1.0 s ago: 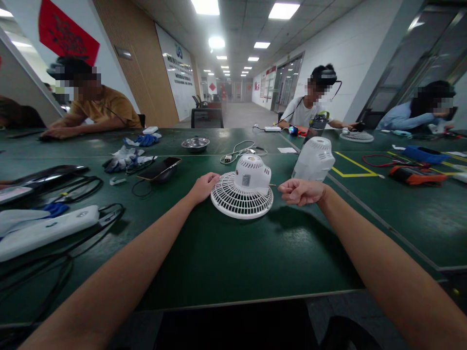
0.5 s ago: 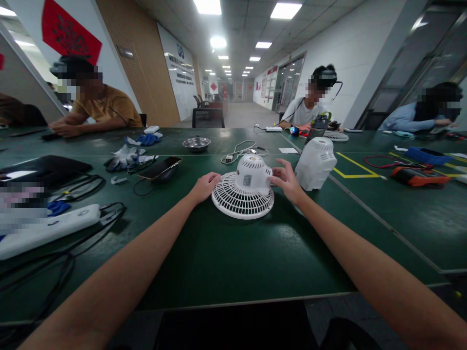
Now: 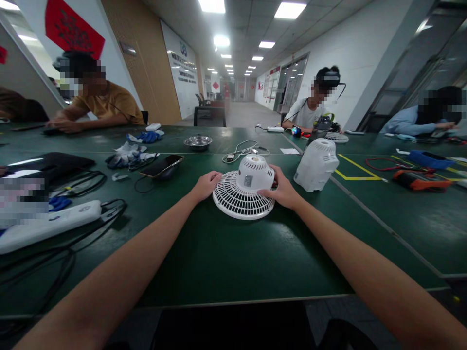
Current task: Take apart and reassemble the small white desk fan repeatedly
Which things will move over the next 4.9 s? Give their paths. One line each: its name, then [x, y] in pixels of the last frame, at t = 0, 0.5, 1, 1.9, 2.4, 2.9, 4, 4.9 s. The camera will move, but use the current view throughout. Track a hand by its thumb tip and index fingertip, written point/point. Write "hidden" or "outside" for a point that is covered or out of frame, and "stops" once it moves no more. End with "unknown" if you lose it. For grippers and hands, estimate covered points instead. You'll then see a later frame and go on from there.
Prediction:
white round fan grille with motor: [244, 197] [244, 198] [240, 187] [241, 179] stops
white dome-shaped motor cover: [255, 173] [254, 174] [258, 166] [269, 169] [284, 176] stops
white fan base housing: [316, 165] [316, 165] [316, 165] [316, 165] [316, 165] [312, 160] [290, 154] [302, 155]
left hand: [221, 175]/[224, 176] [221, 174]/[224, 176] [200, 160]/[217, 164] [227, 179]/[224, 179] stops
right hand: [259, 192]/[266, 166] [259, 191]/[266, 166] [258, 183]/[268, 163] [266, 175]/[278, 162] [283, 173]/[291, 160] [301, 174]/[321, 168] [280, 173]/[298, 163] [292, 176]/[310, 168]

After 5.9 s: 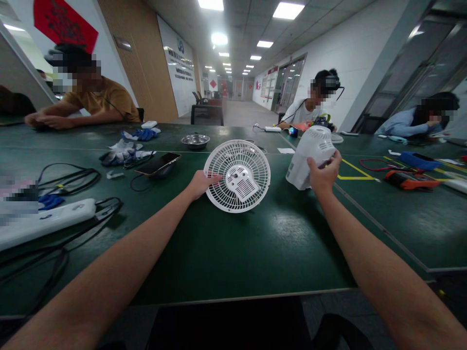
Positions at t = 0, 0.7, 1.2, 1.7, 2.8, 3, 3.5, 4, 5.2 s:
white round fan grille with motor: [237, 176] [237, 176] [238, 177] [238, 176] [240, 178] [239, 178] [244, 171] [235, 187] [236, 195]
white dome-shaped motor cover: hidden [282, 153] [272, 171] [274, 168] [270, 168] stops
left hand: [223, 177]/[221, 176] [223, 178]/[221, 177] [223, 177]/[221, 177] [223, 177]/[221, 176] [223, 175]/[222, 178] [221, 168]/[221, 177] [207, 159]/[218, 179] [197, 155]/[221, 171] [220, 174]/[221, 174]
right hand: [310, 161]/[334, 150] [282, 169]/[298, 153] [269, 182]/[281, 175] [265, 172]/[261, 175] [259, 173]/[245, 181] [257, 174]/[246, 181] [266, 169]/[267, 159] unknown

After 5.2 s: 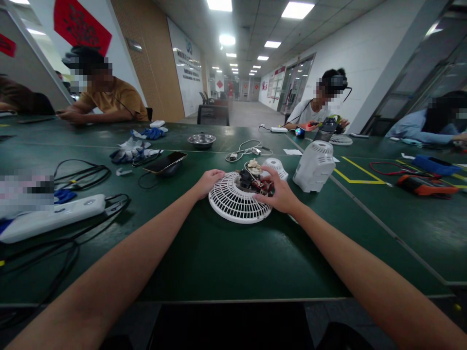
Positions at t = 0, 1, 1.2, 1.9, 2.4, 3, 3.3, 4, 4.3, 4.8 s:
right hand: [255, 197]/[260, 167] [260, 179]/[261, 170] [263, 179]/[264, 171] [259, 184]/[261, 179] [262, 178]/[262, 183] [260, 181]/[261, 180] [260, 182]/[263, 177] [261, 183]/[262, 178] stops

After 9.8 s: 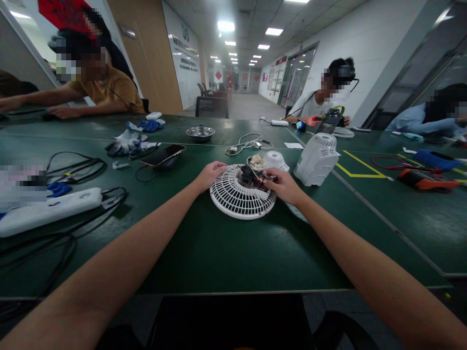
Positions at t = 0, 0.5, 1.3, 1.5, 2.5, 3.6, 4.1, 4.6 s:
left hand: [227, 168]/[228, 168] [227, 167]/[228, 167] [226, 167]/[228, 168] [226, 167]/[228, 168] [238, 168]/[240, 167] [236, 168]/[239, 172] [239, 168]/[237, 176] [241, 169]/[234, 179]
right hand: [263, 181]/[258, 174] [264, 182]/[257, 177] [264, 181]/[260, 177] [264, 181]/[261, 178] [278, 173]/[283, 159] [277, 173]/[283, 159] [274, 178]/[282, 159] [275, 178]/[282, 159]

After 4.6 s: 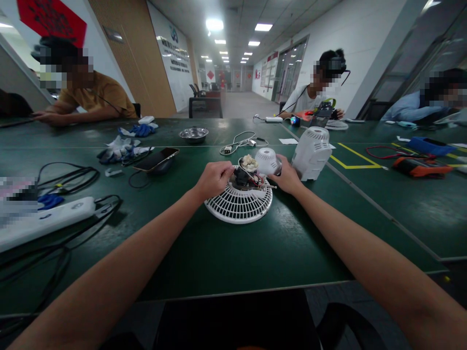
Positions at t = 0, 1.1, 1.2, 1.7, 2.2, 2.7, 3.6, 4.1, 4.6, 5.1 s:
left hand: [234, 168]/[228, 179] [237, 165]/[228, 180] [237, 165]/[228, 180] [237, 165]/[228, 180] [238, 165]/[228, 179] [237, 171]/[232, 180] [236, 172]/[233, 179] [227, 164]/[230, 167] [232, 179]/[236, 171] [231, 175]/[234, 172]
right hand: [270, 175]/[276, 156] [258, 172]/[256, 174] [258, 174]/[257, 173] [258, 170]/[256, 170] [257, 172]/[259, 170] [255, 175]/[256, 172] [257, 173]/[257, 172] [269, 166]/[269, 157] [263, 173]/[273, 153] [284, 152]/[274, 156]

